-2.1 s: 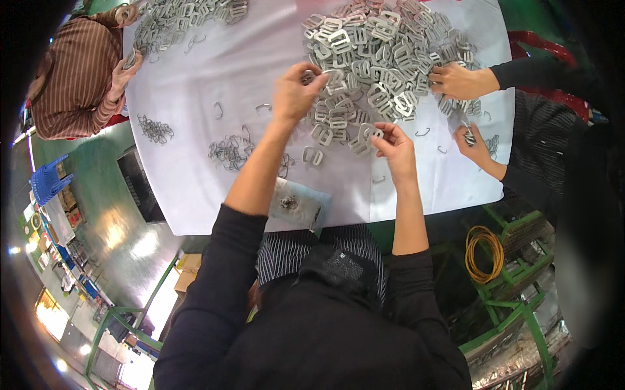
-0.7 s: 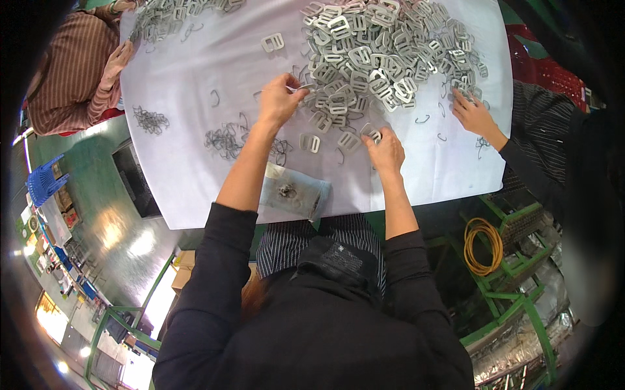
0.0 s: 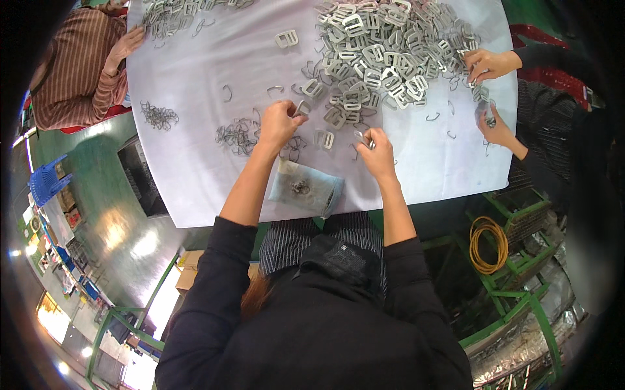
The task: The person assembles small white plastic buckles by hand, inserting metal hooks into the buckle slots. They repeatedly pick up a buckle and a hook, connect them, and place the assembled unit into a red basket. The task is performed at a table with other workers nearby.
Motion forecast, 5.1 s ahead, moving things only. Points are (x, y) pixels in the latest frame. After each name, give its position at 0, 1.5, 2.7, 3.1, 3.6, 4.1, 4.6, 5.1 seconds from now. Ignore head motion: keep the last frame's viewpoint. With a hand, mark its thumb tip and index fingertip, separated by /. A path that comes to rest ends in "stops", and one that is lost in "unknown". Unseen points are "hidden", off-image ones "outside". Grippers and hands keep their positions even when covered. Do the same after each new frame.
pale slotted buckle: (286, 39) (286, 39) (271, 37) (262, 62) (282, 82) (279, 94) hidden hidden
handful of pale slotted buckles: (364, 139) (305, 64) hidden hidden hidden hidden hidden hidden
handful of pale slotted buckles: hidden hidden hidden hidden hidden hidden (288, 101) (253, 121)
handful of pale slotted buckles: hidden hidden hidden (319, 101) (356, 109) (367, 110) (373, 103) (335, 105)
left hand: (303, 115)/(293, 107) (306, 117)/(304, 105) (276, 37)/(267, 23) (260, 67)/(259, 60) (285, 81)/(274, 81) (292, 93)/(294, 90) (299, 103)/(295, 100) (261, 120)/(259, 121)
right hand: (358, 144)/(363, 139) (306, 70)/(311, 60) (377, 19)/(386, 9) (321, 101)/(335, 86) (354, 107)/(356, 97) (365, 103)/(365, 96) (376, 100)/(373, 97) (333, 107)/(344, 103)

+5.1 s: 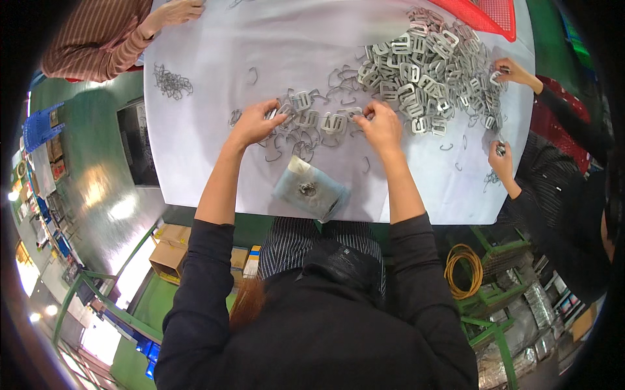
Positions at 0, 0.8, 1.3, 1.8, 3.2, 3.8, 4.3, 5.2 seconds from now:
handful of pale slotted buckles: (275, 112) (282, 106) (273, 125) (334, 124) (354, 113) (325, 111) outside hidden
handful of pale slotted buckles: (359, 115) (384, 131) (386, 130) (389, 128) (411, 150) (389, 98) outside hidden
left hand: (284, 114)/(280, 113) (276, 106)/(280, 113) (277, 114)/(288, 100) (339, 127)/(337, 117) (372, 107)/(371, 99) (339, 117)/(330, 112) outside (265, 88)/(271, 85)
right hand: (357, 117)/(369, 116) (384, 123)/(387, 121) (372, 132)/(389, 114) (386, 137)/(387, 137) (406, 142)/(409, 138) (386, 106)/(396, 90) outside (330, 125)/(331, 124)

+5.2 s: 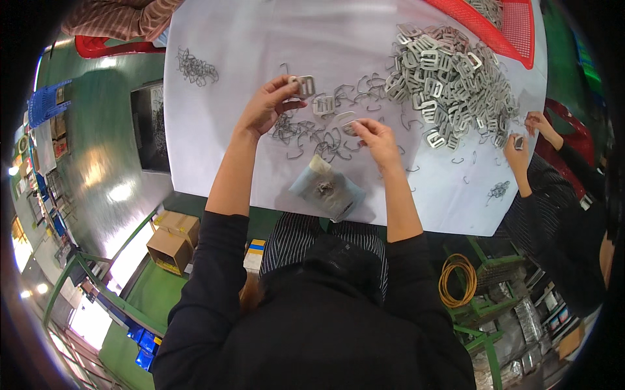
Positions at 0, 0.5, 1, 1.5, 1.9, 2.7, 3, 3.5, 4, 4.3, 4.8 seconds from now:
handful of pale slotted buckles: (303, 86) (299, 110) (294, 131) (331, 111) (342, 120) (378, 114) (389, 112) (400, 116) (409, 120) (387, 118) (381, 101)
handful of pale slotted buckles: (346, 123) (350, 112) (349, 117) (407, 108) (396, 132) (434, 128) (458, 165) (415, 151) (447, 178) (446, 168) (443, 152)
left hand: (297, 84)/(302, 82) (310, 114)/(310, 110) (294, 105)/(302, 112) (330, 108)/(326, 113) (339, 108)/(335, 115) (423, 125)/(430, 115) (392, 109)/(390, 110) (425, 109)/(421, 113) (410, 128)/(403, 125) (390, 120)/(380, 119) (390, 100)/(382, 103)
right hand: (353, 128)/(353, 127) (345, 117)/(348, 110) (340, 127)/(347, 111) (392, 107)/(401, 94) (390, 135)/(400, 131) (432, 132)/(444, 130) (462, 153)/(455, 150) (407, 159)/(416, 149) (448, 162)/(443, 164) (428, 155)/(437, 145) (441, 157)/(441, 159)

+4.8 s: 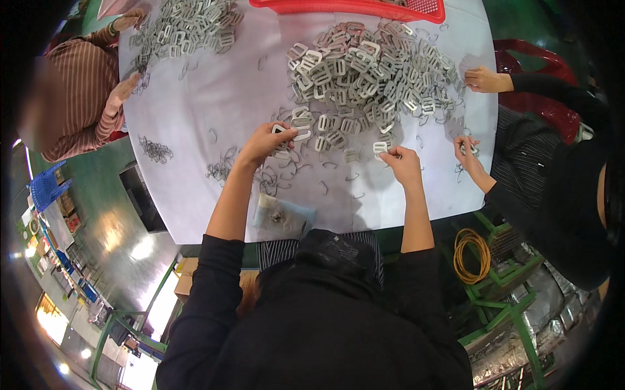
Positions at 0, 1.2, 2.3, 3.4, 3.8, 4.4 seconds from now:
handful of pale slotted buckles: (290, 134) (316, 126) (302, 119) (297, 120) (280, 130) (248, 157)
handful of pale slotted buckles: (384, 149) (351, 136) (363, 146) (361, 162) (382, 179) (343, 162)
left hand: (297, 130)/(294, 134) (322, 132)/(318, 122) (306, 126)/(301, 124) (304, 122)/(297, 124) (282, 128)/(280, 136) (247, 144)/(252, 143)
right hand: (380, 156)/(385, 156) (351, 140)/(358, 132) (365, 146)/(369, 149) (361, 167)/(369, 162) (381, 168)/(379, 159) (340, 166)/(348, 165)

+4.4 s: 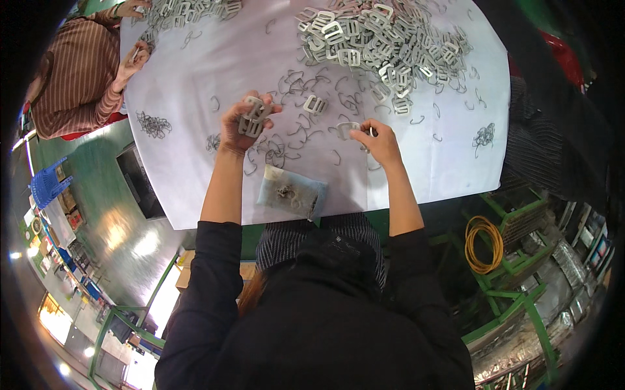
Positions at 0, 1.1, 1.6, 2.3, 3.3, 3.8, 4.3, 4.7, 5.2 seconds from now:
light blue plastic packet: (292, 193) (292, 193) (292, 193) (292, 193) (299, 193) (297, 192) (297, 193) (306, 192) (305, 193)
heap of dark metal hooks: (252, 149) (252, 149) (252, 149) (245, 145) (253, 144) (253, 144) (254, 137) (251, 134) (238, 136)
handful of pale slotted buckles: (357, 129) outside hidden hidden hidden hidden hidden hidden hidden
left hand: (253, 101)/(259, 101) outside (261, 17)/(252, 3) (276, 144)/(277, 121) (281, 188)/(281, 168) (281, 188)/(281, 167) (284, 190)/(270, 166) (277, 180)/(266, 161) (203, 107)/(188, 94)
right hand: (354, 133)/(362, 133) outside (394, 70)/(404, 58) (319, 130)/(331, 107) (399, 203)/(409, 205) (388, 184)/(393, 181) (295, 95)/(311, 73) (264, 82)/(270, 56) (203, 100)/(194, 83)

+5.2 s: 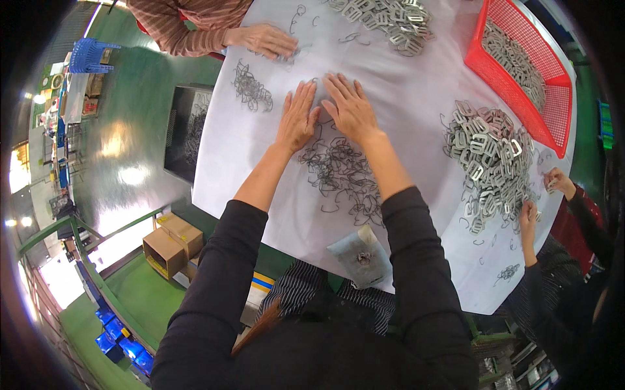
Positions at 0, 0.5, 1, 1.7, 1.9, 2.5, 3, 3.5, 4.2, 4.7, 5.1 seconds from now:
heap of dark metal hooks: (340, 170) (383, 201) (395, 206) stops
pale slotted buckle: hidden hidden hidden (448, 159) (442, 166) (427, 165) (415, 157) hidden hidden hidden hidden
pale slotted buckle: hidden hidden hidden (472, 183) (482, 184) (471, 178) (476, 204) (469, 224) (458, 241) (461, 238) (464, 238)
left hand: (317, 113)/(311, 88) (369, 200)/(375, 178) (460, 135)/(477, 119) (443, 161)/(442, 155) (430, 166)/(429, 159) (424, 163)/(422, 158) (415, 151)/(414, 147) (403, 143)/(401, 142) (428, 193)/(425, 190) (450, 236)/(455, 229) (460, 231)/(460, 227)
right hand: (326, 108)/(328, 84) (407, 197)/(411, 178) (464, 141)/(475, 130) (477, 189)/(477, 183) (493, 182)/(485, 177) (473, 180)/(472, 185) (481, 204)/(480, 211) (471, 225)/(470, 232) (462, 247)/(460, 252) (468, 246)/(465, 245) (470, 243)/(467, 244)

